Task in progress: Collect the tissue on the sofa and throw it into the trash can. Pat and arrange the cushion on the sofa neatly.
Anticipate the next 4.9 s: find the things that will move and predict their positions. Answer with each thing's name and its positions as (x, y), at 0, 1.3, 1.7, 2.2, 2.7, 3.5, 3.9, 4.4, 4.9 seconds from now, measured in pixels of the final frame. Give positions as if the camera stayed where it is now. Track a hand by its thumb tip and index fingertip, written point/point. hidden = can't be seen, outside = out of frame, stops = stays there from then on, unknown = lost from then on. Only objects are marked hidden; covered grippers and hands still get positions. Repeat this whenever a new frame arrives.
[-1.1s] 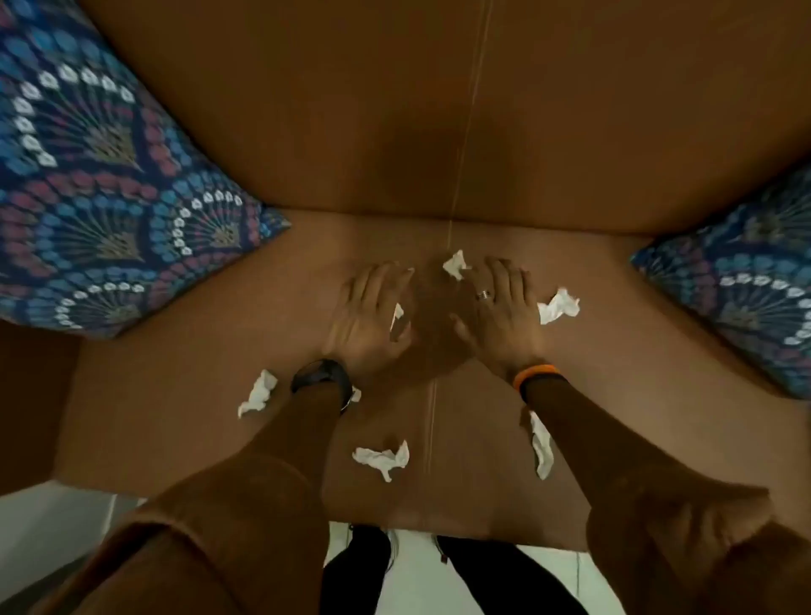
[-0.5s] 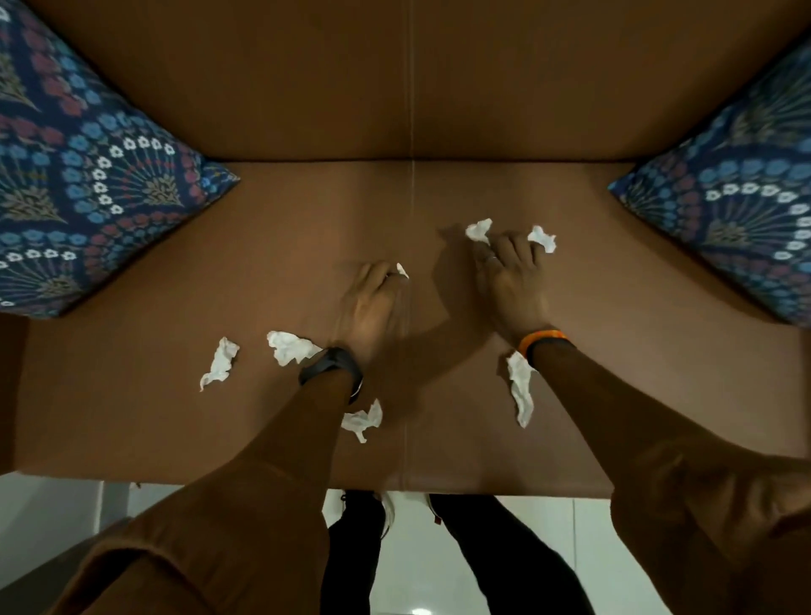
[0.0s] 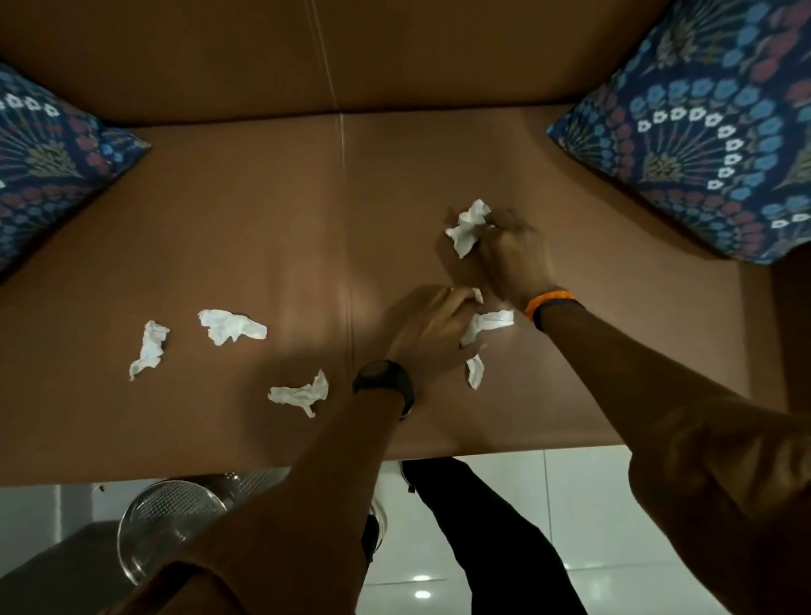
crumpled white tissue: (150, 349) (150, 349) (150, 349) (165, 353) (126, 562) hidden hidden hidden hidden
crumpled white tissue: (231, 326) (231, 326) (231, 326) (211, 323) (166, 536) hidden hidden hidden hidden
crumpled white tissue: (300, 394) (300, 394) (300, 394) (237, 343) (164, 537) hidden hidden hidden hidden
crumpled white tissue: (478, 295) (177, 520) hidden hidden hidden hidden hidden hidden hidden
crumpled white tissue: (464, 236) (172, 531) hidden hidden hidden hidden hidden hidden hidden
crumpled white tissue: (474, 217) (166, 535) hidden hidden hidden hidden hidden hidden hidden
long crumpled white tissue: (482, 332) (158, 534) hidden hidden hidden hidden hidden hidden hidden
blue floral cushion: (51, 165) (51, 165) (51, 165) (51, 165) (51, 165) (51, 165) outside outside outside
left hand: (482, 340)/(473, 312) (179, 528)/(172, 503) (144, 430)/(138, 401) (150, 378)/(165, 362) (129, 561)/(132, 549) (16, 447)/outside outside outside (169, 230)/(76, 200)
right hand: (494, 246)/(494, 245) (190, 527)/(187, 511) (242, 433)/(227, 409) (227, 351)/(226, 336) (147, 547)/(146, 545) (17, 451)/(8, 398) outside (70, 153)/(107, 100) (273, 230)/(308, 183)

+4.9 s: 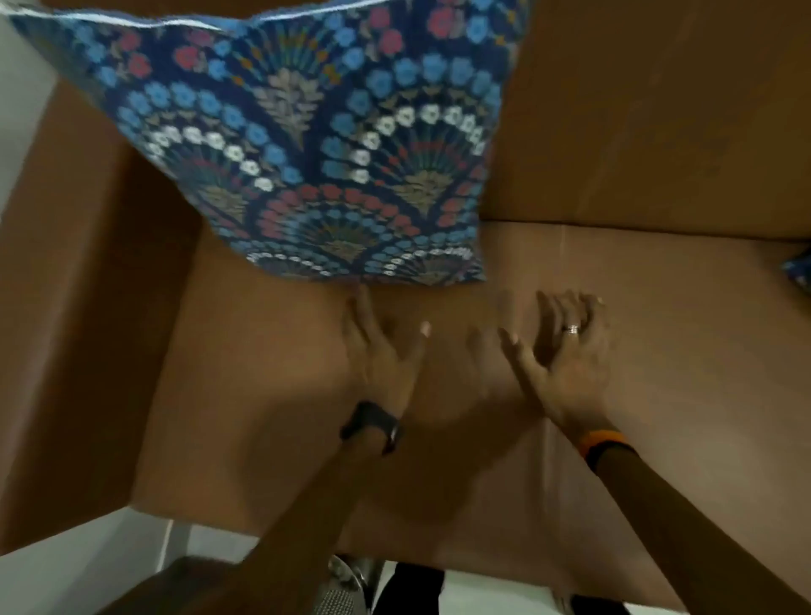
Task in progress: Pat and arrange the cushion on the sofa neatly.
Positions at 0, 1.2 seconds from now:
blue floral cushion: (800, 269) outside
left hand: (426, 320)/(353, 282) outside
right hand: (514, 332)/(553, 292) outside

